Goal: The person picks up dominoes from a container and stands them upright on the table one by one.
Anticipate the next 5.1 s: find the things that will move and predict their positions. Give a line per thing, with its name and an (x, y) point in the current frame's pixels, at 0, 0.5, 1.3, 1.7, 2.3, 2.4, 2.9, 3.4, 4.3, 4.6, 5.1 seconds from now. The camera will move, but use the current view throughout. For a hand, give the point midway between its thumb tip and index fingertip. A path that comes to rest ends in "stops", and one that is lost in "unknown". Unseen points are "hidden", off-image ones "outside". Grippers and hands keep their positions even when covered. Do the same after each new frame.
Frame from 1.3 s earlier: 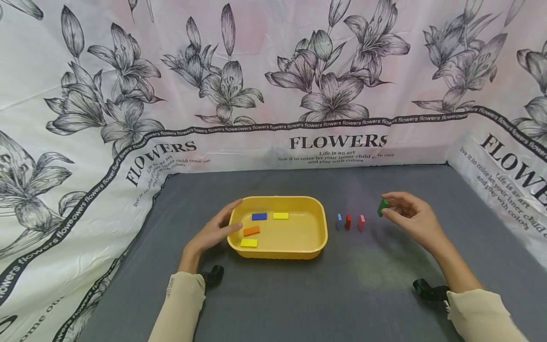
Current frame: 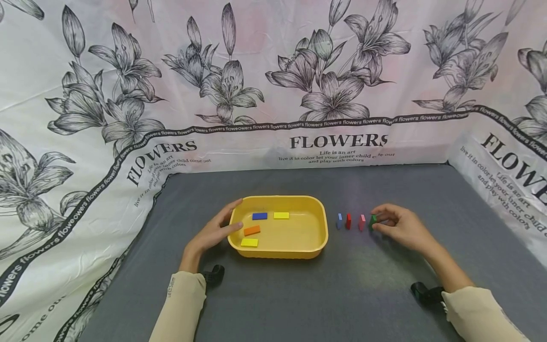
right hand: (375, 220) (373, 220) (372, 218) (367, 207) (333, 203) (324, 203) (295, 214) (290, 215) (283, 215) (283, 217) (283, 222)

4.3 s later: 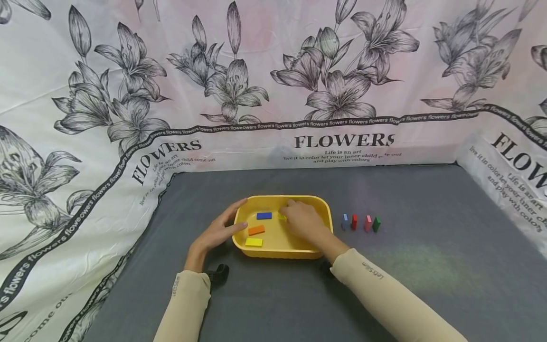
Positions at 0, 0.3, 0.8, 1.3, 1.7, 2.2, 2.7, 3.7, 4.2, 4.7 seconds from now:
yellow domino: (283, 217) (282, 217) (282, 221) (285, 221) (293, 215) (302, 204) (335, 201) (383, 205) (388, 218) (385, 223)
right hand: (288, 215) (288, 218) (287, 222) (289, 223) (289, 215) (304, 204) (336, 198) (385, 202) (390, 214) (388, 221)

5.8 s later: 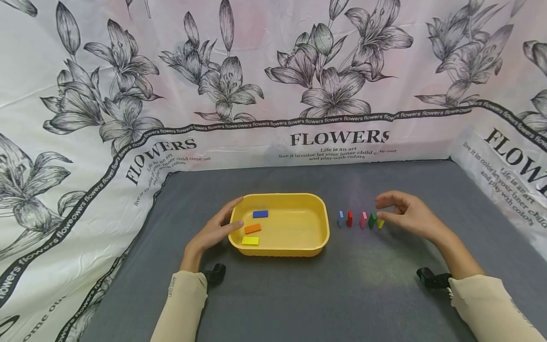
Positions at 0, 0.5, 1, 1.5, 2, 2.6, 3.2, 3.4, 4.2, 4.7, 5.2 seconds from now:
yellow domino: (250, 240) (250, 240) (250, 240) (250, 240) (250, 240) (250, 240) (251, 238) (252, 238) (271, 228) (282, 221) (295, 214)
right hand: (378, 208) (345, 201) (314, 204) (285, 222) (263, 234) (252, 240) (252, 241) (254, 239) (273, 228) (285, 222) (297, 216)

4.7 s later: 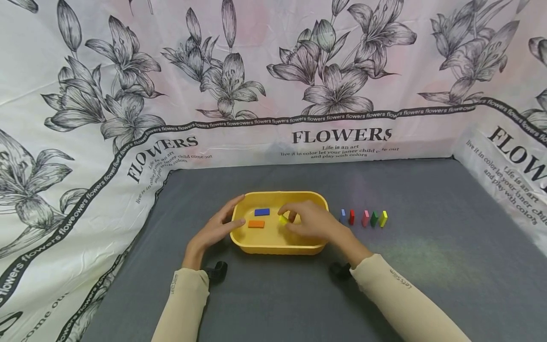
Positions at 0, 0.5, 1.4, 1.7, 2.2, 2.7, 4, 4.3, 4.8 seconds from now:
yellow domino: (284, 219) (297, 212) (343, 200) (364, 198) (390, 201) (396, 207) (393, 218) stops
right hand: (287, 220) (299, 214) (345, 199) (367, 196) (393, 200) (397, 206) (395, 216) stops

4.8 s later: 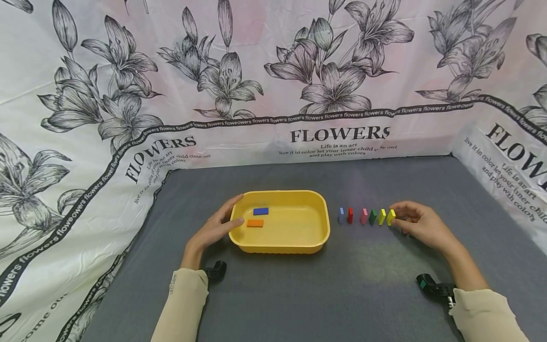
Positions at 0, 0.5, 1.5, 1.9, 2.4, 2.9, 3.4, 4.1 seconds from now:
right hand: (392, 215) (393, 215) (379, 197) (352, 202) (318, 210) (287, 217) (276, 220) (260, 222)

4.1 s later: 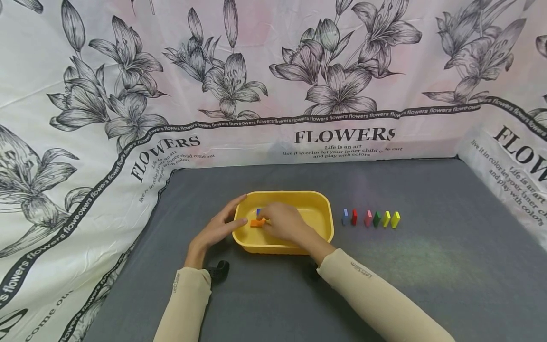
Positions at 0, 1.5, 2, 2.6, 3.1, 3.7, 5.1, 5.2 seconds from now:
orange domino: (258, 223) (260, 222) (278, 214) (307, 198) (346, 190) (387, 194) (406, 220) (407, 220)
right hand: (264, 222) (267, 221) (278, 215) (308, 198) (346, 190) (386, 193) (407, 217) (407, 218)

